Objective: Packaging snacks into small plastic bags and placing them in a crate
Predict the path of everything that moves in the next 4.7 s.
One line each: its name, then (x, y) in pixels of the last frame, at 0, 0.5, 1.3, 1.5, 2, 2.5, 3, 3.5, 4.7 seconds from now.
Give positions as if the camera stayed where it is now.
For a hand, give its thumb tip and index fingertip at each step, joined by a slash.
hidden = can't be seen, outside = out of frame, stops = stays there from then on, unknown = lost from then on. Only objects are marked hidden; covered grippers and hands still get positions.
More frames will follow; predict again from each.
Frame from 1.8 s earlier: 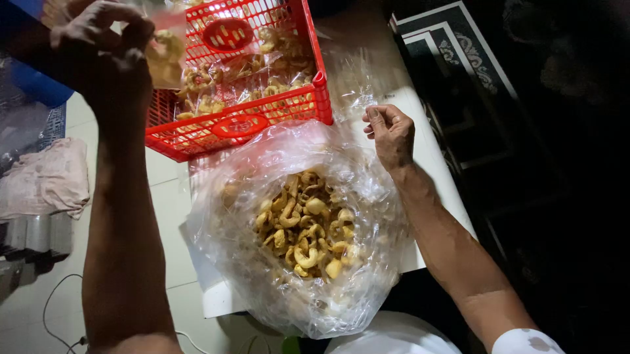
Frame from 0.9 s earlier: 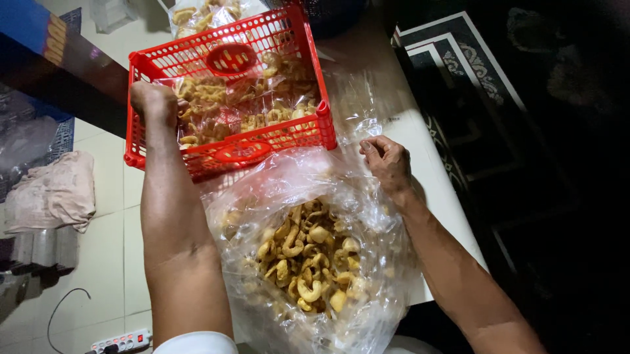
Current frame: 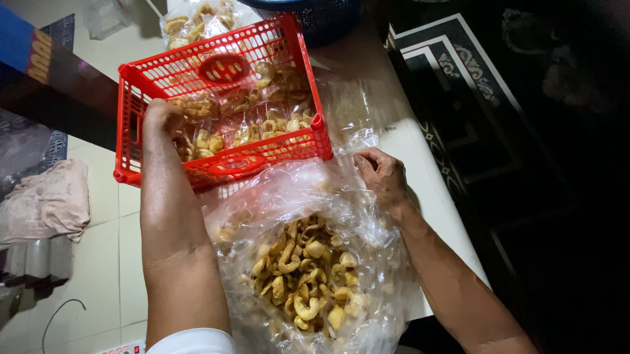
stack of empty clear plastic bags: (348, 116) (348, 116) (348, 116) (348, 116) (348, 116) (348, 116) (348, 116) (348, 116) (389, 84)
left hand: (183, 105)/(176, 111) (183, 106)/(166, 100) (194, 297)/(183, 290) (193, 339)/(166, 340) (206, 324)/(198, 320) stops
right hand: (357, 157)/(353, 158) (356, 155)/(353, 158) (369, 144)/(369, 147) (367, 137)/(374, 129) (359, 132)/(361, 134) (375, 130)/(367, 127) (371, 120)/(376, 118) (361, 125)/(384, 103) (374, 125)/(386, 125)

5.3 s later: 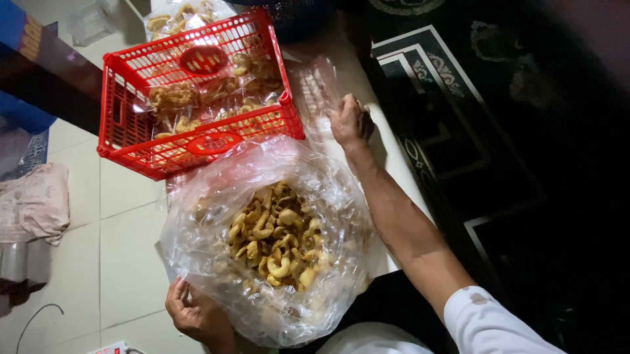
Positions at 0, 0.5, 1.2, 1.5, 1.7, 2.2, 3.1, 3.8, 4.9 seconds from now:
stack of empty clear plastic bags: (320, 90) (333, 82) (367, 61) (349, 65) (342, 69) (325, 80) (340, 92) (364, 59) (393, 71)
single empty clear plastic bag: hidden hidden hidden hidden hidden hidden (304, 109) (271, 109) (257, 73)
left hand: (186, 287)/(183, 282) (187, 289)/(181, 283) (159, 237)/(152, 220) (253, 117)/(246, 109) (295, 92)/(280, 79) (284, 102)/(292, 91) (287, 101)/(294, 98) (246, 100)/(249, 103) (211, 60)/(218, 65)
right hand: (333, 110)/(340, 109) (340, 103)/(351, 105) (355, 95)/(362, 95) (343, 100)/(360, 107) (338, 100)/(357, 108) (335, 103)/(339, 97) (342, 110)/(349, 107) (365, 78)/(369, 79) (386, 95)/(370, 81)

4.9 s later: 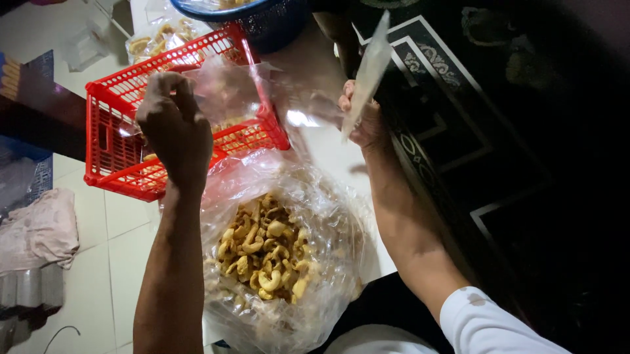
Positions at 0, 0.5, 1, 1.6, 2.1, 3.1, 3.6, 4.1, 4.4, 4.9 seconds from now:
stack of empty clear plastic bags: (366, 75) (384, 83) (335, 82) (335, 87) (346, 99) (348, 97) (382, 75) (302, 100) (308, 110) (308, 110)
single empty clear plastic bag: (228, 90) (280, 113) (304, 130) (299, 130) (293, 128) (285, 118) (237, 118) (242, 147) (246, 151) (233, 174)
left hand: (181, 83)/(188, 87) (250, 100)/(253, 105) (289, 119)/(285, 120) (284, 123)/(283, 125) (270, 120)/(276, 126) (255, 108)/(260, 113) (185, 120)/(187, 124) (200, 139)/(200, 145) (197, 147)/(200, 151) (176, 181)/(180, 179)
right hand: (364, 99)/(348, 85) (371, 93)/(355, 88) (329, 109)/(325, 98) (322, 109)/(325, 110) (342, 51)/(312, 86) (338, 110)/(330, 100) (365, 79)/(358, 79) (313, 108)/(324, 89) (304, 117)/(329, 77) (335, 92)/(336, 95)

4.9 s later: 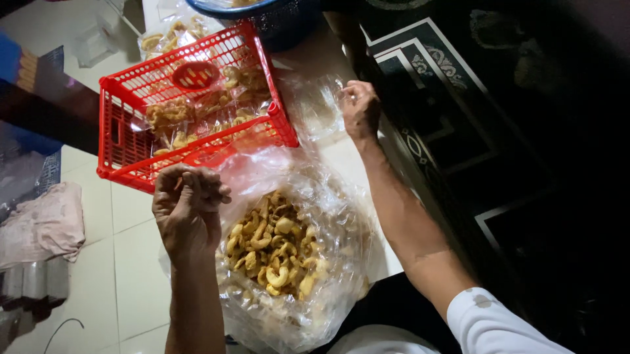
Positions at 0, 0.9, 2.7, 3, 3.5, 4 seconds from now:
single empty clear plastic bag: (241, 169) (266, 226) (278, 258) (276, 265) (290, 281) (289, 290)
left hand: (185, 174)/(190, 172) (211, 242)/(215, 243) (293, 285)/(285, 243) (272, 272)/(253, 253) (273, 278)/(266, 257) (260, 284)/(269, 283)
right hand: (342, 92)/(344, 94) (300, 196)/(299, 193) (280, 264)/(268, 209) (281, 260)/(295, 255) (296, 258)/(297, 253) (307, 272)/(305, 260)

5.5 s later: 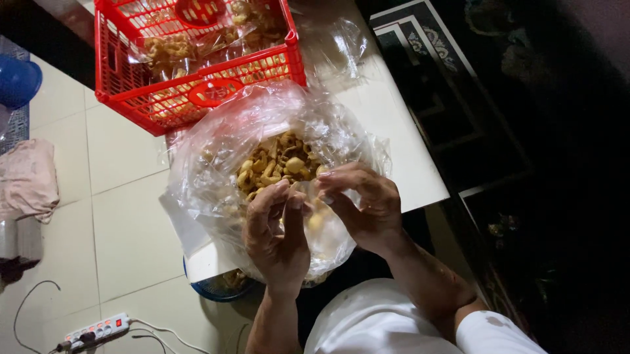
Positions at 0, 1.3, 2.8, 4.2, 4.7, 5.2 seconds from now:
single empty clear plastic bag: (315, 208) (320, 200) (316, 203) (311, 188) stops
left hand: (296, 199)/(286, 188) (303, 194)/(300, 186) (294, 190)/(279, 179) (309, 200)/(309, 194) (309, 198)/(311, 193) (304, 198)/(307, 198)

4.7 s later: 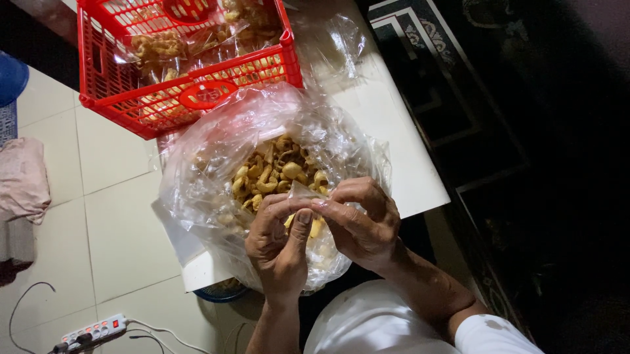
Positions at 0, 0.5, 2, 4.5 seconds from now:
single empty clear plastic bag: (307, 201) (307, 199) (305, 201) (284, 189)
left hand: (307, 211)/(309, 206) (301, 211)/(305, 210) (303, 214)/(307, 213) (246, 207)/(256, 141)
right hand: (319, 212)/(314, 201) (317, 212)/(315, 203) (315, 217)/(312, 205) (306, 210)/(275, 176)

